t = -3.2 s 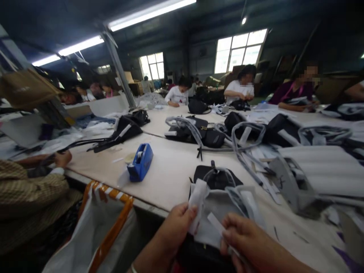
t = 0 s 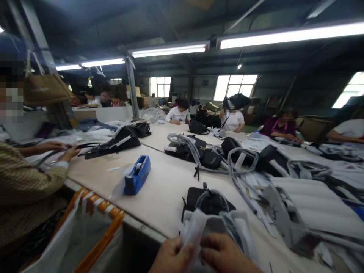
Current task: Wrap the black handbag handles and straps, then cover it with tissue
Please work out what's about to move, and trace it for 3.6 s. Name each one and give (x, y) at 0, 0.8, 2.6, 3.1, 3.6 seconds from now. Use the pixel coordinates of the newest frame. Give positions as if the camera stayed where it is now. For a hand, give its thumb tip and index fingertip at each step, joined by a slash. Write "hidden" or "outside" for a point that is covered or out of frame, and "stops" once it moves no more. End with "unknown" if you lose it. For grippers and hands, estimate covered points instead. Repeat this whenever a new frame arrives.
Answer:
black handbag with wrapped straps: (212, 227) (212, 240) (214, 208) (215, 251) (216, 250)
right hand: (202, 256)/(197, 254) (212, 267)/(200, 247) unknown

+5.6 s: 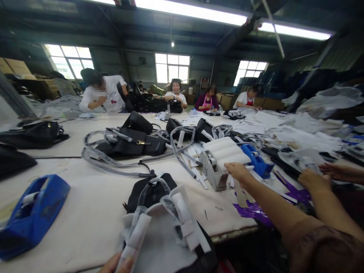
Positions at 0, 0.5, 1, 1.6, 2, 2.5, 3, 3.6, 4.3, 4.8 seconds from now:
black handbag with wrapped straps: hidden hidden (154, 256) (125, 272) outside (125, 270) (127, 271) (133, 268) (142, 263) (153, 258)
small white paper strip: hidden hidden (127, 258) (119, 264) (118, 267) (122, 263) (123, 267) stops
piece of clear tape: hidden (225, 170) (197, 197) (126, 265) (123, 272) (127, 266) (127, 265) hidden hidden hidden
right hand: (223, 165)/(222, 169) (228, 174)/(229, 177) unknown

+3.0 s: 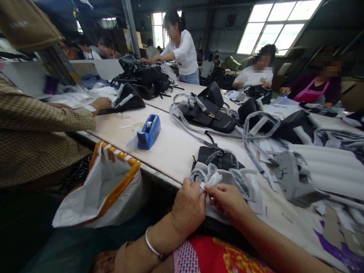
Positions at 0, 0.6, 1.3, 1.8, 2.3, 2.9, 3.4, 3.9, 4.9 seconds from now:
black handbag with wrapped straps: (223, 190) (229, 190) (235, 193) (240, 197) (238, 195) (255, 189) (255, 189) (255, 189) (253, 193)
left hand: (202, 193)/(202, 193) (208, 194)/(206, 198) (216, 200)/(206, 195) (213, 191)/(208, 193) (205, 183)/(201, 171) (222, 187)/(237, 179) unknown
right hand: (205, 186)/(211, 199) (208, 194)/(209, 197) (225, 190)/(220, 188) (248, 195)/(250, 180) (255, 188)/(248, 181) (267, 191)/(259, 185) (254, 219)/(242, 199) (265, 198)/(259, 193) (264, 202)/(255, 190)

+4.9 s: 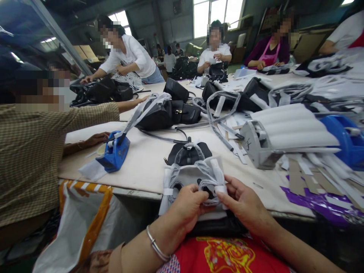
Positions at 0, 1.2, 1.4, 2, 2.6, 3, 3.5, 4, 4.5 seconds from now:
black handbag with wrapped straps: (195, 191) (191, 189) (191, 189) (188, 190) stops
left hand: (214, 198)/(214, 190) (214, 202)/(210, 185) (212, 204)/(211, 186) (209, 200)/(205, 178) (205, 199)/(196, 177) (206, 200)/(201, 180) (205, 195)/(205, 190) (205, 195)/(205, 187) (207, 199)/(206, 191)
right hand: (216, 191)/(216, 177) (215, 200)/(211, 184) (216, 200)/(211, 185) (213, 195)/(208, 197) (215, 194)/(209, 200) (218, 202)/(212, 208) (211, 199)/(207, 196) (213, 198)/(207, 198) (216, 193)/(216, 199)

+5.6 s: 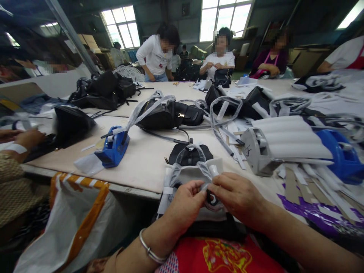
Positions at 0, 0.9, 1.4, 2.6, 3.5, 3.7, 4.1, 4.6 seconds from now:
black handbag with wrapped straps: (193, 192) (193, 193) (193, 192) (194, 193) (152, 168) (196, 197) (191, 181) (220, 185)
left hand: (214, 191)/(211, 183) (211, 200)/(212, 185) (206, 197)/(212, 196) unknown
right hand: (216, 192)/(208, 193) (217, 193)/(217, 192) (212, 189)/(212, 190) (225, 188)/(223, 180) (221, 187)/(209, 185) (236, 183)/(218, 183) (229, 185)/(212, 189) (246, 185)/(239, 178)

